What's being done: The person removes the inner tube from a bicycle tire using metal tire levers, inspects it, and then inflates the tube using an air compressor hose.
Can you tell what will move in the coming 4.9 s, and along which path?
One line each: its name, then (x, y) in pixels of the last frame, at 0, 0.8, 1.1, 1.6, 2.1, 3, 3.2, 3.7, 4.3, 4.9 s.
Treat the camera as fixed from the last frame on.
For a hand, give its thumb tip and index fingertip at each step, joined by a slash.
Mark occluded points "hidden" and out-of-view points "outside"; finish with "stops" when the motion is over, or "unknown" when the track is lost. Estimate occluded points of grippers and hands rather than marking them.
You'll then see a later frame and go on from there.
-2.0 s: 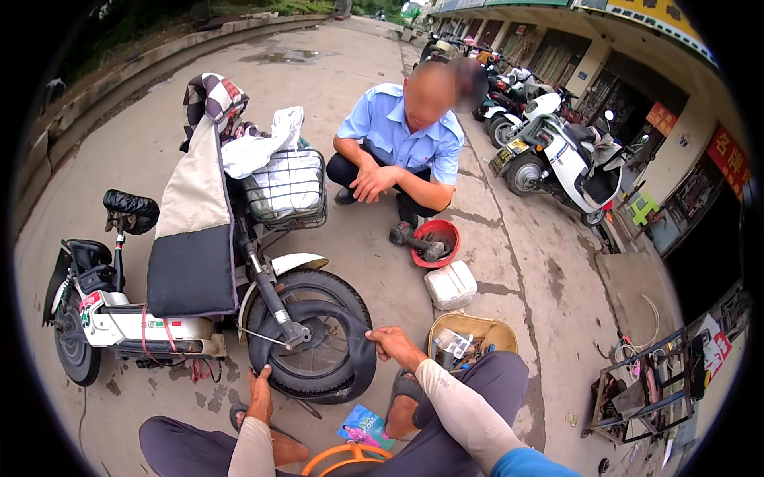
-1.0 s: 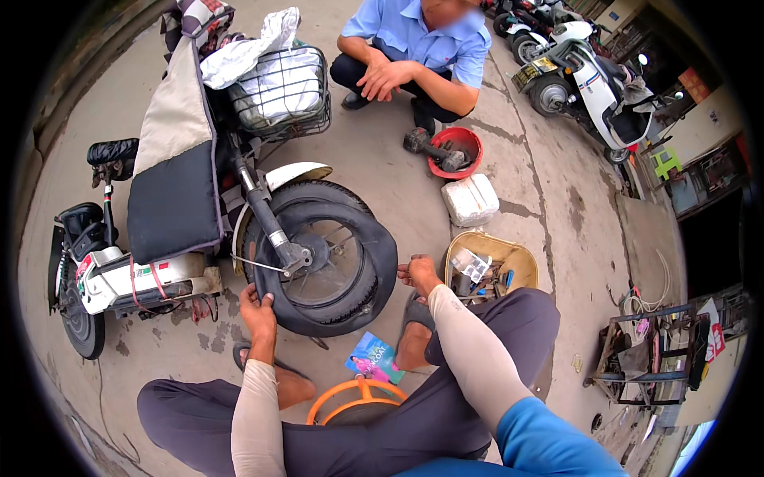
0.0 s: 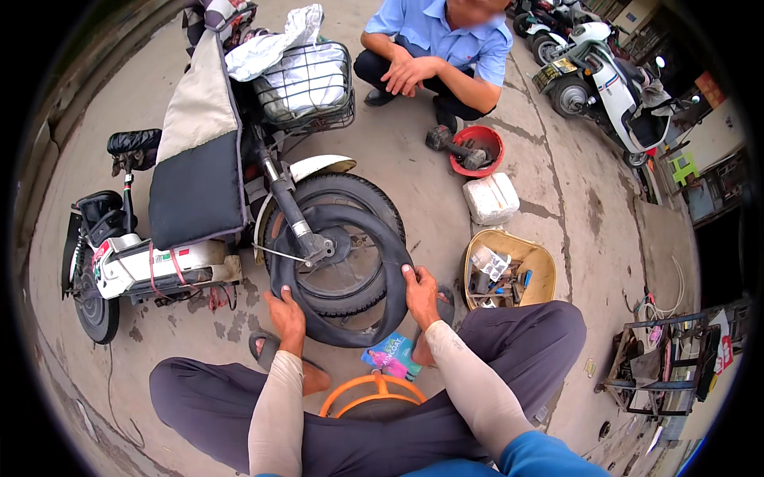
black rubber inner tube: (398, 277) (386, 282) (375, 292) stops
left hand: (283, 287)/(271, 290) (293, 305)/(292, 307) (317, 333)/(325, 343) (342, 313)/(365, 297) (424, 383)/(418, 349) (406, 364)/(422, 372) (413, 361)/(426, 370) (419, 390)/(423, 399) (369, 353)/(353, 338) (479, 391)/(464, 382)
right hand: (406, 264)/(409, 274) (394, 294)/(411, 291) (370, 328)/(387, 319) (375, 345)/(379, 342) (479, 382)/(433, 359) (414, 406)/(413, 373) (424, 401)/(420, 374) (418, 421)/(419, 399) (586, 441)/(590, 431) (668, 386)/(668, 380)

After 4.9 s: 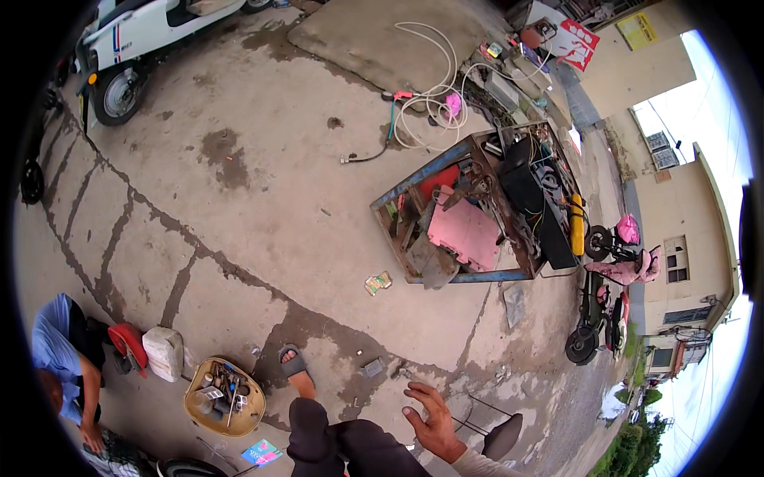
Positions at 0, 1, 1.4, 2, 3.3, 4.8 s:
air hose with red inflator gun: (402, 95) (402, 95) (400, 92) (317, 72) outside (365, 354)
left hand: outside (304, 435)/(286, 440) (293, 432)/(276, 442) (273, 349)/(250, 353) outside (488, 443)/(485, 439)
right hand: (406, 411)/(408, 394) (346, 177)/(349, 179) (353, 169)/(356, 172) (283, 157)/(281, 156) outside (420, 438)/(411, 415)

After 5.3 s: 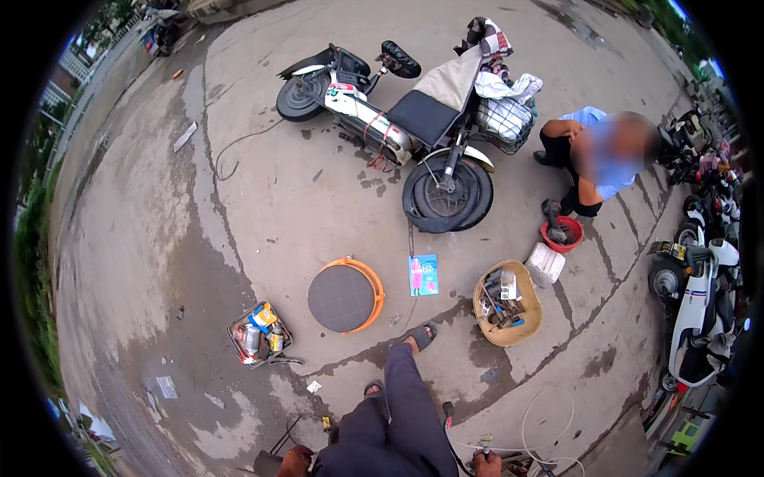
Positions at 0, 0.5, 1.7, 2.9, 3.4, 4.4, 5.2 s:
black rubber inner tube: (460, 218) (460, 218) (460, 218) (460, 218) (460, 218) (444, 218) (441, 209)
air hose with red inflator gun: (449, 420) (491, 379) (409, 341) (418, 300) (370, 251) (404, 247) (403, 249)
left hand: (312, 455)/(312, 452) (346, 405)/(351, 386) (213, 239)/(216, 253) (327, 233)/(340, 230) (348, 213)/(355, 209) (405, 211)/(410, 212) (411, 212)/(411, 208)
right hand: (478, 455)/(479, 459) (478, 443)/(479, 440) (373, 387)/(382, 394) (376, 325)/(391, 331) (385, 257)/(398, 251) (421, 224)/(429, 221) (414, 217)/(420, 216)

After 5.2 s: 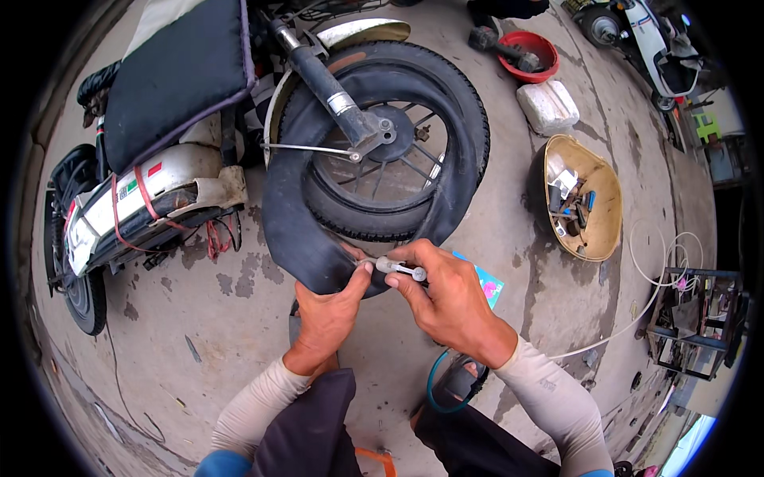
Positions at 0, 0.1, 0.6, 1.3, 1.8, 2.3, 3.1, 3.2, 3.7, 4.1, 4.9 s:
black rubber inner tube: (451, 203) (453, 203) (455, 193) (437, 234) (459, 227) (473, 219) (491, 217) (490, 212) (491, 214) stops
air hose with red inflator gun: (473, 367) (475, 369) (478, 372) (481, 335) (472, 339) (483, 347) stops
left hand: (367, 265)/(360, 259) (367, 265)/(360, 259) (366, 271)/(358, 260) (331, 270)/(339, 250) (350, 273)/(358, 258) (388, 276)/(396, 264) (328, 231)/(328, 232) (332, 235)/(333, 236) (337, 235)/(337, 239) stops
right hand: (396, 277)/(403, 257) (396, 276)/(400, 255) (384, 272)/(399, 265) (488, 350)/(508, 325) (461, 359)/(477, 337) (481, 361)/(495, 347) (477, 368)/(492, 349) (477, 367)/(492, 350) (477, 362)/(490, 346) stops

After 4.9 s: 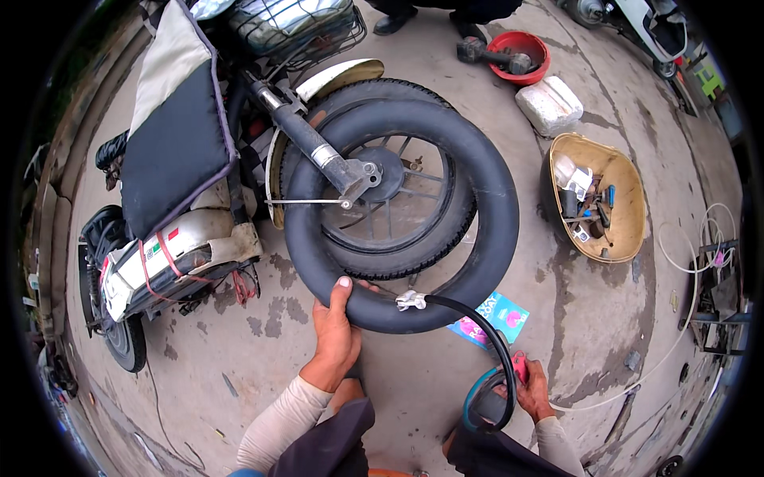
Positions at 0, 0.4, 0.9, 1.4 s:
left hand: (344, 279)/(350, 281) (345, 281)/(350, 281) (346, 284)/(351, 281) (341, 284)/(327, 275)
right hand: (508, 384)/(524, 361) (512, 381)/(524, 361) (510, 382)/(525, 359) (526, 350)/(530, 329)

